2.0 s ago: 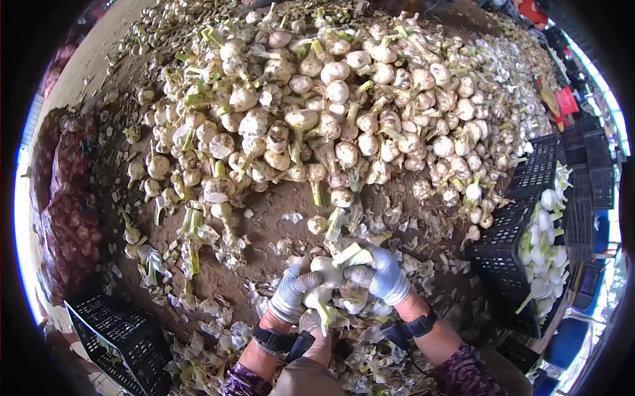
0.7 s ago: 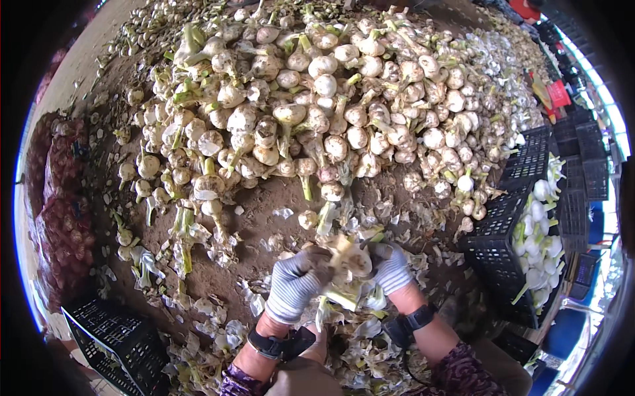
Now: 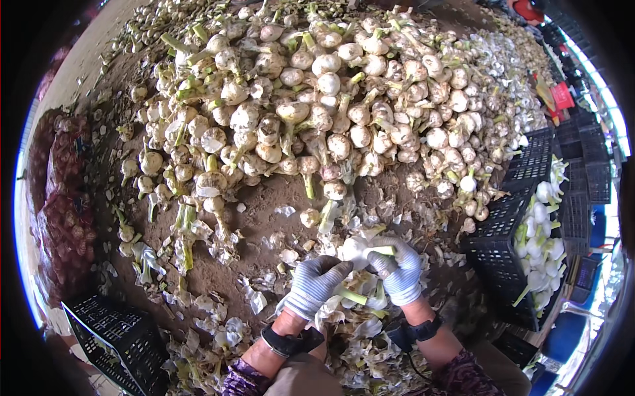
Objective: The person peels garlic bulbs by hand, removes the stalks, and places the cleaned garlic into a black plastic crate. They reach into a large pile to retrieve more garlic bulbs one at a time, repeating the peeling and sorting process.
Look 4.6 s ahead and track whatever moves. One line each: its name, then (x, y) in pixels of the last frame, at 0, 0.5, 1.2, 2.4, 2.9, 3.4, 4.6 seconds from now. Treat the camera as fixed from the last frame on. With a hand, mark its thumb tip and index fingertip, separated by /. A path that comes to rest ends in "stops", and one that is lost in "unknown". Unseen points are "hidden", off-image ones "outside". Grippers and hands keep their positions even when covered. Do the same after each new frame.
peeled white garlic bulb with green stalk: (335, 290) (327, 289) (332, 290) (568, 253) hidden hidden hidden
garlic bulb with thick pale stalk: (353, 251) (348, 257) (359, 254) (569, 242) hidden hidden hidden
garlic bulb with short green stalk: (334, 189) (334, 189) (334, 189) (334, 189) (334, 189) (333, 222) (335, 254)
left hand: (347, 264)/(345, 266) (338, 264)/(343, 270) (341, 274)/(344, 273) (350, 298)/(349, 277) (355, 301)/(361, 294) (323, 256)/(312, 229) (335, 263)/(327, 248)
right hand: (372, 254)/(375, 245) (369, 272)/(362, 257) (381, 249)/(381, 243) (565, 262)/(569, 249) (400, 221)/(396, 212) (341, 236)/(337, 221) (337, 253)/(333, 230)

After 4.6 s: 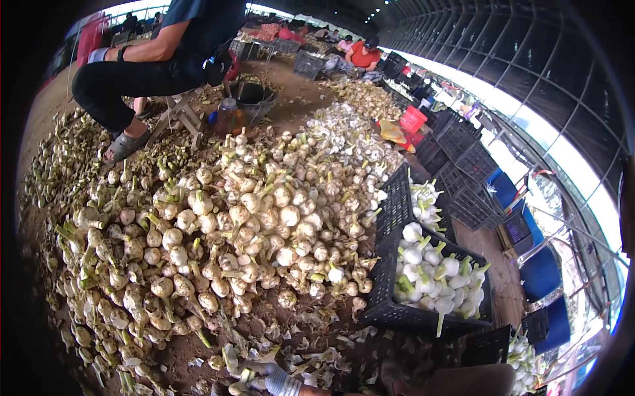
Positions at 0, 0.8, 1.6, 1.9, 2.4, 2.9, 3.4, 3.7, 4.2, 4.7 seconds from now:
garlic bulb with short green stalk: (239, 387) outside (236, 384) (250, 369) outside outside outside outside outside outside
small garlic bulb with thin stalk: (216, 362) (216, 362) (216, 362) (216, 362) (217, 363) (225, 389) (228, 392) (227, 393) (232, 392) (232, 391)
left hand: (246, 392)/(236, 383) (209, 389)/(235, 390) outside outside outside (240, 395)/(224, 382) (240, 395)/(225, 386) outside/(226, 386) outside/(226, 386) (234, 395)/(230, 383)
right hand: (248, 383)/(235, 368) (248, 387)/(234, 371) (254, 366)/(251, 364) (261, 355)/(257, 359) (221, 364)/(216, 355) (232, 378)/(229, 373) (240, 386)/(228, 372) (240, 390)/(228, 374) (238, 384)/(229, 374) (245, 390)/(234, 376)

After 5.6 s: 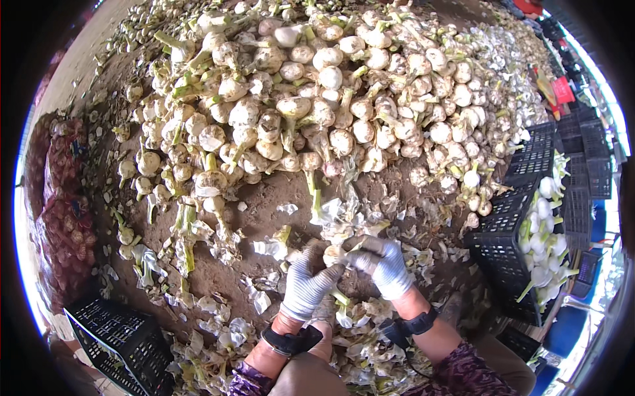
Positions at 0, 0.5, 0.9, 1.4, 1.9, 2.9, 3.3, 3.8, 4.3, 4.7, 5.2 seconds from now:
garlic bulb with short green stalk: (332, 290) (352, 309) (340, 285) (353, 277) (357, 278) (344, 288) (342, 290) (328, 279) (342, 289) stops
small garlic bulb with thin stalk: (334, 255) (358, 241) (371, 238) (377, 244) (374, 245) (362, 265) (364, 265) (366, 274) (362, 279) (364, 276) (365, 270)
left hand: (340, 262)/(336, 246) (363, 298)/(364, 292) (349, 265)/(344, 263) (361, 257)/(364, 258) (367, 253)/(368, 247) (357, 262)/(356, 265) (354, 267)/(356, 269) (335, 260)/(339, 258) (346, 268)/(348, 265) (365, 272)/(353, 275) (346, 266)/(348, 267)
right hand: (353, 260)/(348, 248) (376, 234)/(371, 230) (387, 235)/(385, 232) (392, 248)/(393, 244) (386, 252)/(387, 250) (379, 260)/(378, 253) (378, 264)/(378, 257) (379, 274)/(377, 265) (377, 280)/(375, 272) (375, 278)/(377, 267) (377, 277)/(381, 268)

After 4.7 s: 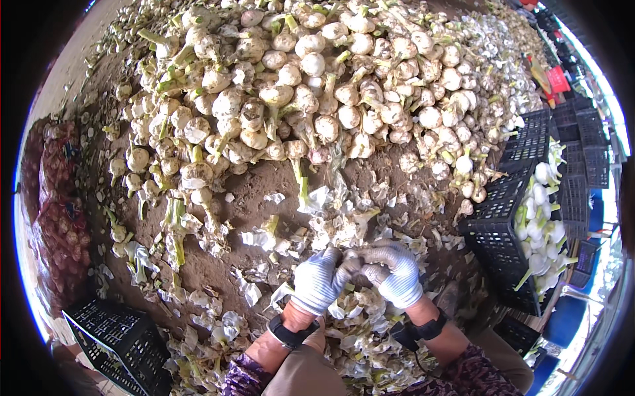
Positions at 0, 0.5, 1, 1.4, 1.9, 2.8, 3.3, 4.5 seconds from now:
garlic bulb with short green stalk: (330, 281) (328, 284) (314, 279) (323, 282) (335, 286) (334, 293) (335, 287) (352, 296)
small garlic bulb with thin stalk: (351, 264) (352, 259) (360, 256) (354, 255) (352, 258) (356, 261) (360, 263) (343, 274)
left hand: (353, 260)/(341, 265) (333, 255)/(336, 256) (321, 253)/(324, 258) (346, 266)/(344, 262) (347, 264)/(346, 248) (348, 269)/(345, 264) (343, 268)/(348, 267) (333, 252)/(340, 247)
right hand: (364, 267)/(365, 256) (366, 265)/(369, 256) (381, 258)/(380, 247) (369, 257)/(371, 249) (369, 257)/(366, 248) (368, 262)/(366, 254) (374, 262)/(371, 253) (364, 283)/(354, 268)

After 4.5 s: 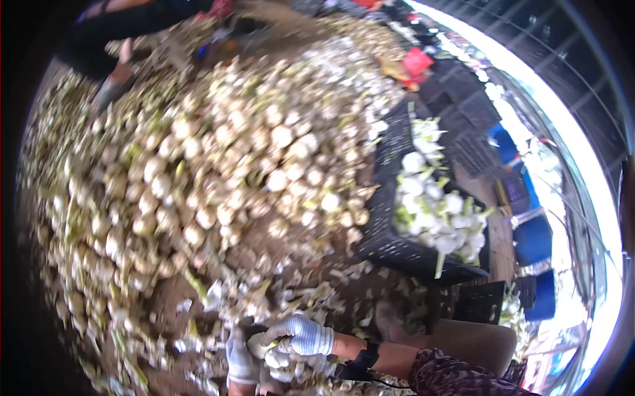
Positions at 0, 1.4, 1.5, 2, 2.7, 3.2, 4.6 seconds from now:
round garlic bulb with green stalk: hidden (261, 308) (249, 318) (256, 329) (250, 330) (250, 339) (274, 304)
left hand: (247, 329)/(254, 322) (260, 313)/(251, 297) (256, 318)/(240, 300) (271, 339)/(245, 311) (238, 332)/(237, 316) (240, 332)/(241, 325) (243, 344)/(241, 333)
right hand: (281, 345)/(267, 337) (277, 308)/(274, 295) (271, 304)/(271, 297) (258, 316)/(251, 296) (267, 326)/(250, 304) (269, 326)/(248, 314) (282, 287)/(276, 287)

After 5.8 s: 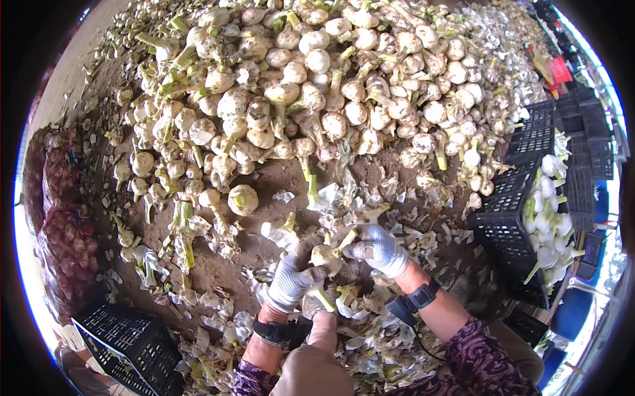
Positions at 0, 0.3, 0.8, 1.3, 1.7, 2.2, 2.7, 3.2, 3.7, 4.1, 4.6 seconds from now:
round garlic bulb with green stalk: (315, 287) (319, 287) (327, 286) (335, 285) (322, 289) (340, 289) (333, 293) (338, 272) (347, 284) (372, 279) (372, 277)
dirty garlic bulb with long stalk: (325, 258) (340, 257) (342, 258) (335, 254) (335, 265) (345, 256) (349, 265) (371, 260) (403, 245) (394, 259) (392, 259)
left hand: (327, 270)/(319, 236) (348, 273)/(333, 244) (349, 273)/(332, 244) (342, 272)/(328, 242) (331, 277)/(332, 249) (354, 275)/(339, 238) (327, 261)/(355, 261) (341, 248)/(337, 237) (365, 267)/(361, 256) (383, 256)/(378, 250) (384, 253)/(382, 249)
right hand: (344, 250)/(340, 247) (348, 243)/(345, 232) (352, 253)/(350, 228) (357, 258)/(354, 227) (366, 262)/(347, 250) (362, 256)/(358, 246) (363, 249)/(352, 224) (388, 241)/(386, 235) (419, 242)/(418, 233) (404, 275)/(393, 262) (412, 274)/(400, 260)

